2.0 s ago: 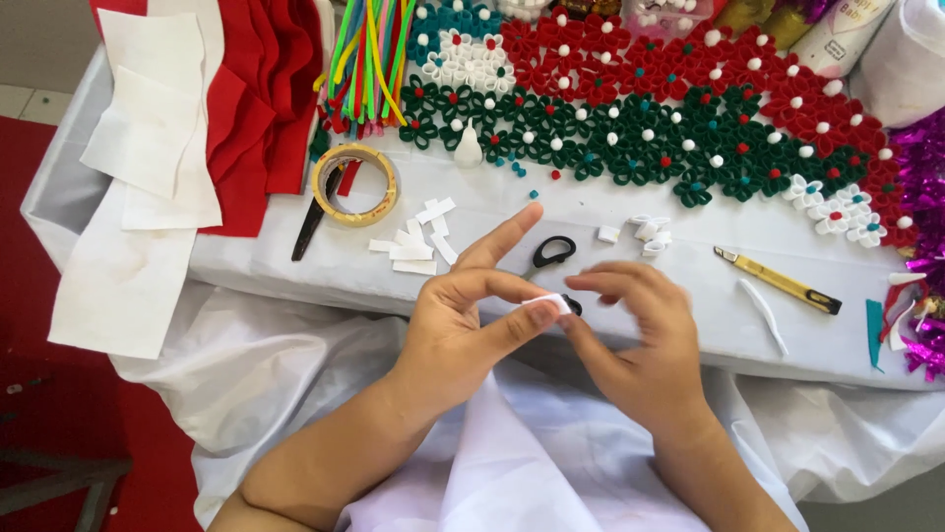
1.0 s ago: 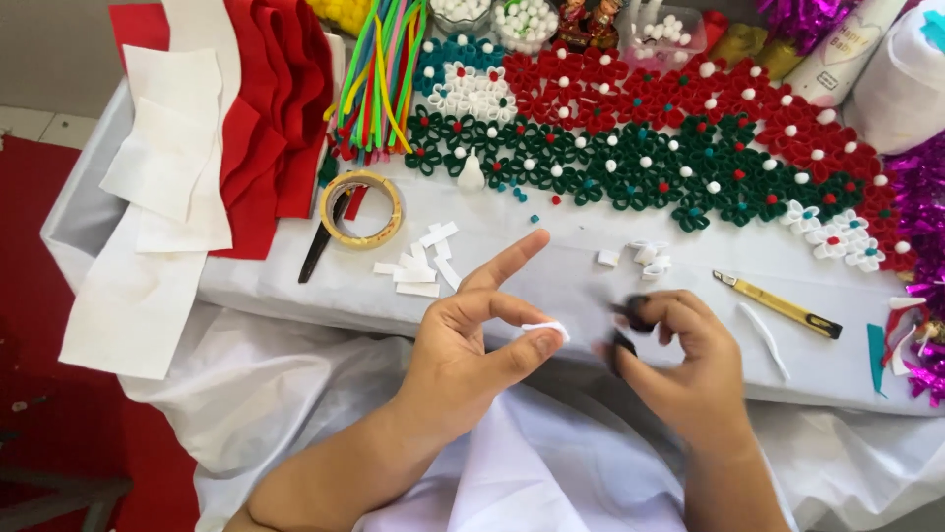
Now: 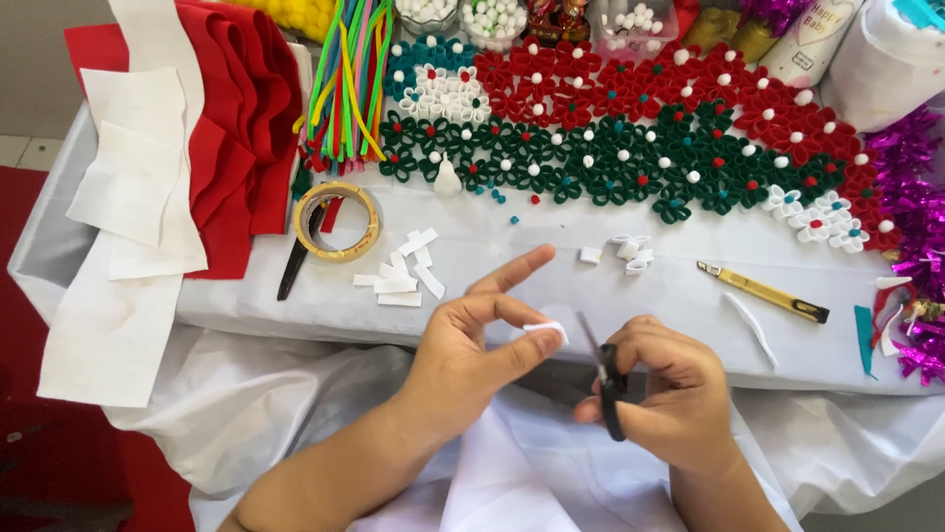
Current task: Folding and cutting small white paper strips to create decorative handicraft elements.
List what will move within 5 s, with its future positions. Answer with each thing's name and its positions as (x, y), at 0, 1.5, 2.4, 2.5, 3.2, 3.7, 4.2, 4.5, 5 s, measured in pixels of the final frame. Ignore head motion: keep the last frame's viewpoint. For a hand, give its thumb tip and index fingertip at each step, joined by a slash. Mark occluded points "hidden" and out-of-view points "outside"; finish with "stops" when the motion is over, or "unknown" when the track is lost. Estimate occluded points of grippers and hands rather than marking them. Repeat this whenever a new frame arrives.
black-handled scissors: (605, 375) (629, 199) (527, 302) stops
small white strip: (546, 330) (558, 169) (527, 144) (529, 154) (564, 207) (565, 206) (556, 175) (580, 177) (603, 196)
left hand: (554, 335)/(545, 332) (565, 172)/(562, 172) (534, 136)/(524, 151) (538, 156)/(530, 161) (568, 219)/(563, 209) (567, 218)/(564, 208) (567, 178)/(555, 182) (580, 180)/(587, 173) (602, 204)/(610, 181)
right hand: (571, 408)/(629, 388) (617, 227)/(654, 189) (550, 316)/(567, 293) (552, 293)/(561, 282) (630, 179)/(614, 176) (629, 181)/(624, 182) (649, 178)/(642, 181) (644, 189)/(638, 188) (618, 197)/(658, 162)

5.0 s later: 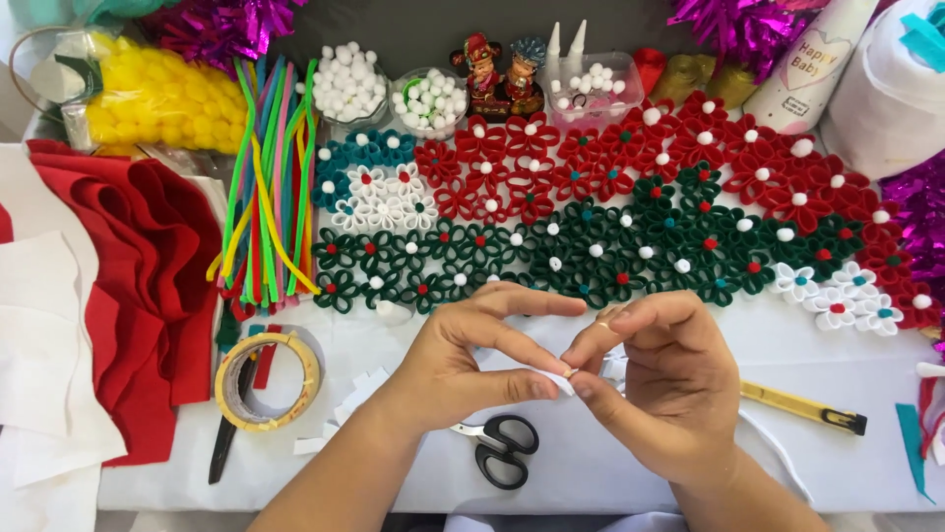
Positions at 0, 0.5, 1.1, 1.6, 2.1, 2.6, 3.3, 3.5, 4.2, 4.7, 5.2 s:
small white strip: (557, 381) (544, 354) (550, 367) (552, 363) (545, 345) (554, 352) (570, 373) (561, 390) (533, 349) (589, 364) (585, 379)
left hand: (557, 389)/(563, 363) (555, 359)/(548, 353) (562, 374)/(550, 373) (568, 377)/(558, 366) (559, 363)/(553, 346) (568, 370)/(558, 357) (567, 383)/(560, 376) (555, 395)/(552, 401) (544, 364)/(506, 315) (548, 417)/(505, 291) (404, 452)/(388, 397)
right hand: (576, 377)/(620, 336) (608, 373)/(665, 328) (579, 382)/(609, 337) (571, 370)/(618, 331) (590, 368)/(688, 340) (572, 370)/(689, 371) (575, 385)/(690, 343) (572, 399)/(647, 314) (576, 360)/(658, 285) (595, 362)/(727, 320) (610, 375)/(618, 365)

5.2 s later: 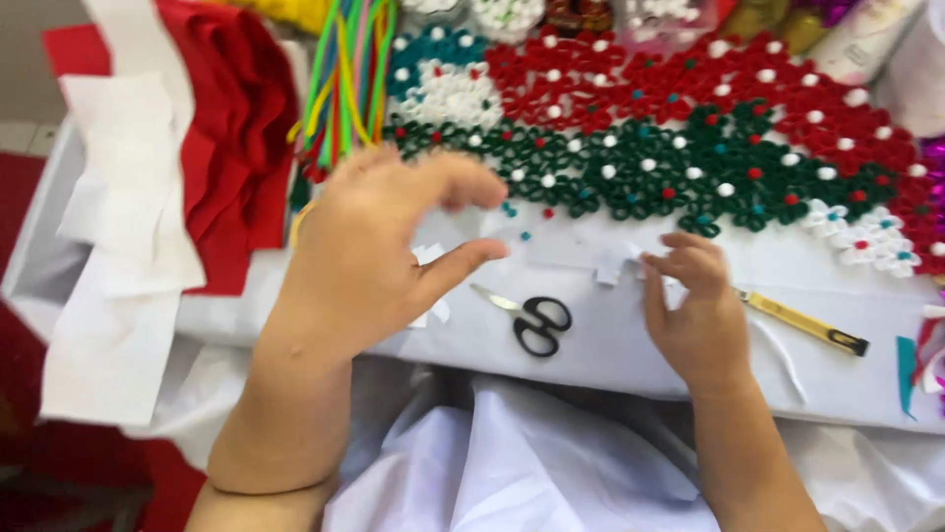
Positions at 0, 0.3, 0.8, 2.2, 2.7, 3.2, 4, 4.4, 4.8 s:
black-handled scissors: (527, 315) (527, 315) (527, 315) (527, 315) (527, 315) (546, 321) (612, 399) (603, 415) (598, 408)
small white strip: hidden (434, 304) (500, 316) (598, 406) (588, 366) (527, 343) (539, 358) (540, 360) (545, 366)
left hand: (501, 250)/(492, 205) (433, 315)/(438, 291) (507, 305)/(493, 261) (582, 421)/(600, 319) (583, 374)/(580, 360) (536, 351)/(534, 331) (548, 365)/(548, 362) (553, 369)/(550, 364) (557, 377)/(555, 372)
right hand: (649, 269)/(661, 257) (638, 272)/(712, 244) (604, 348)/(715, 302) (600, 413)/(771, 356) (609, 375)/(750, 329) (556, 341)/(550, 281) (580, 437)/(757, 313) (580, 456)/(777, 333) (572, 439)/(749, 347)

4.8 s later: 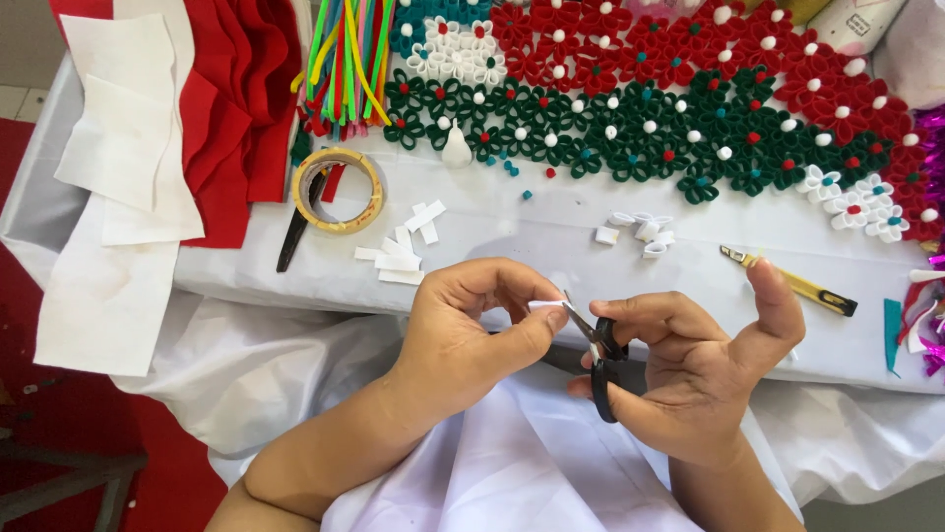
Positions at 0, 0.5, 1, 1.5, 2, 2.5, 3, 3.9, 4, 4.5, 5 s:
black-handled scissors: (598, 349) (644, 350) (641, 352) (634, 346) (643, 352) (629, 339) (589, 332) (579, 304) (578, 306) (575, 274) (575, 274)
small white strip: (548, 304) (557, 314) (573, 343) (565, 339) (568, 341) (570, 339) (542, 246) (540, 259) (542, 262) (555, 271) (560, 278)
left hand: (560, 315)/(558, 310) (563, 325)/(567, 315) (572, 351)/(576, 349) (572, 349)/(575, 346) (574, 352)/(580, 348) (575, 348)/(573, 341) (530, 252)/(544, 243) (544, 273)/(543, 252) (546, 277)/(546, 257) (557, 283)/(560, 265) (567, 289)/(566, 271)
right hand: (572, 382)/(749, 279) (627, 385)/(782, 250) (655, 397)/(755, 263) (656, 388)/(754, 249) (665, 388)/(766, 235) (658, 373)/(756, 249) (581, 340)/(718, 328) (586, 329)/(593, 280) (582, 327)/(588, 275) (595, 307)/(592, 268) (623, 306)/(620, 298)

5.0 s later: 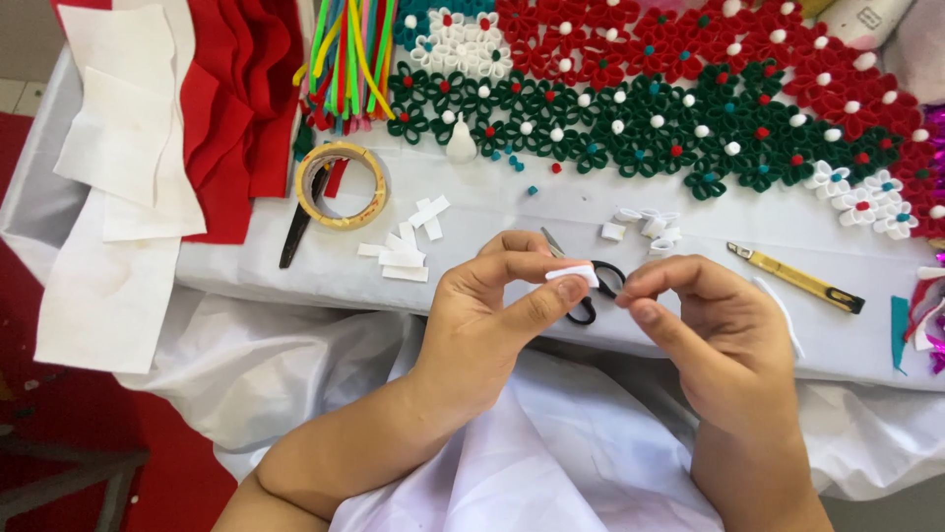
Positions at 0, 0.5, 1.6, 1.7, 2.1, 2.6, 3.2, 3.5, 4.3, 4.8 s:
small white strip: (571, 275) (587, 299) (596, 315) (599, 317) (593, 307) (601, 320) (599, 351) (594, 354) (601, 396) (579, 385)
left hand: (578, 287)/(578, 268) (600, 313)/(601, 288) (609, 328)/(609, 304) (612, 331)/(611, 306) (601, 318)/(604, 301) (612, 343)/(601, 300) (599, 347)/(595, 339) (603, 348)/(598, 345) (572, 372)/(607, 386) (590, 395)/(574, 360)
right hand: (634, 304)/(631, 296) (664, 334)/(648, 322) (643, 317)/(643, 312) (646, 315)/(646, 307) (631, 317)/(634, 304) (637, 323)/(648, 329) (623, 352)/(643, 340) (623, 348)/(642, 350) (613, 389)/(638, 378) (636, 397)/(672, 344)

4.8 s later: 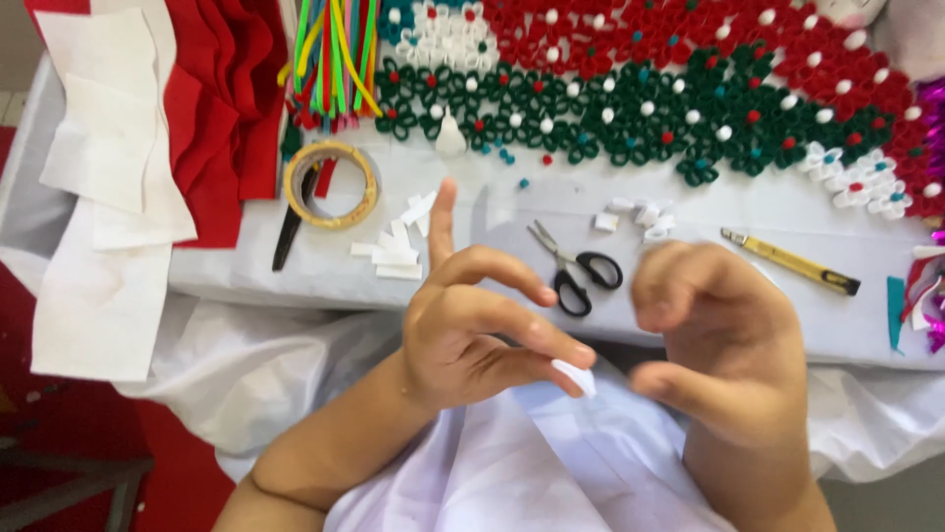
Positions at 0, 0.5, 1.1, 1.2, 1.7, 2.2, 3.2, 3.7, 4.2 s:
small white strip: (574, 375) (571, 390) (572, 373) (575, 380) (585, 391) (581, 366) (655, 235) stops
left hand: (578, 386)/(561, 351) (563, 385)/(526, 365) (563, 351)/(562, 347) (551, 349)/(561, 358) (563, 353)/(578, 374) (576, 342)/(570, 337) (379, 233)/(374, 213) (345, 210)/(286, 180) (350, 211)/(305, 191)
right hand: (624, 386)/(659, 331) (600, 374)/(610, 381) (600, 368)/(619, 365) (598, 370)/(618, 374) (611, 362)/(610, 384) (595, 346)/(617, 340) (677, 224)/(694, 240) (933, 262)/(927, 283) outside

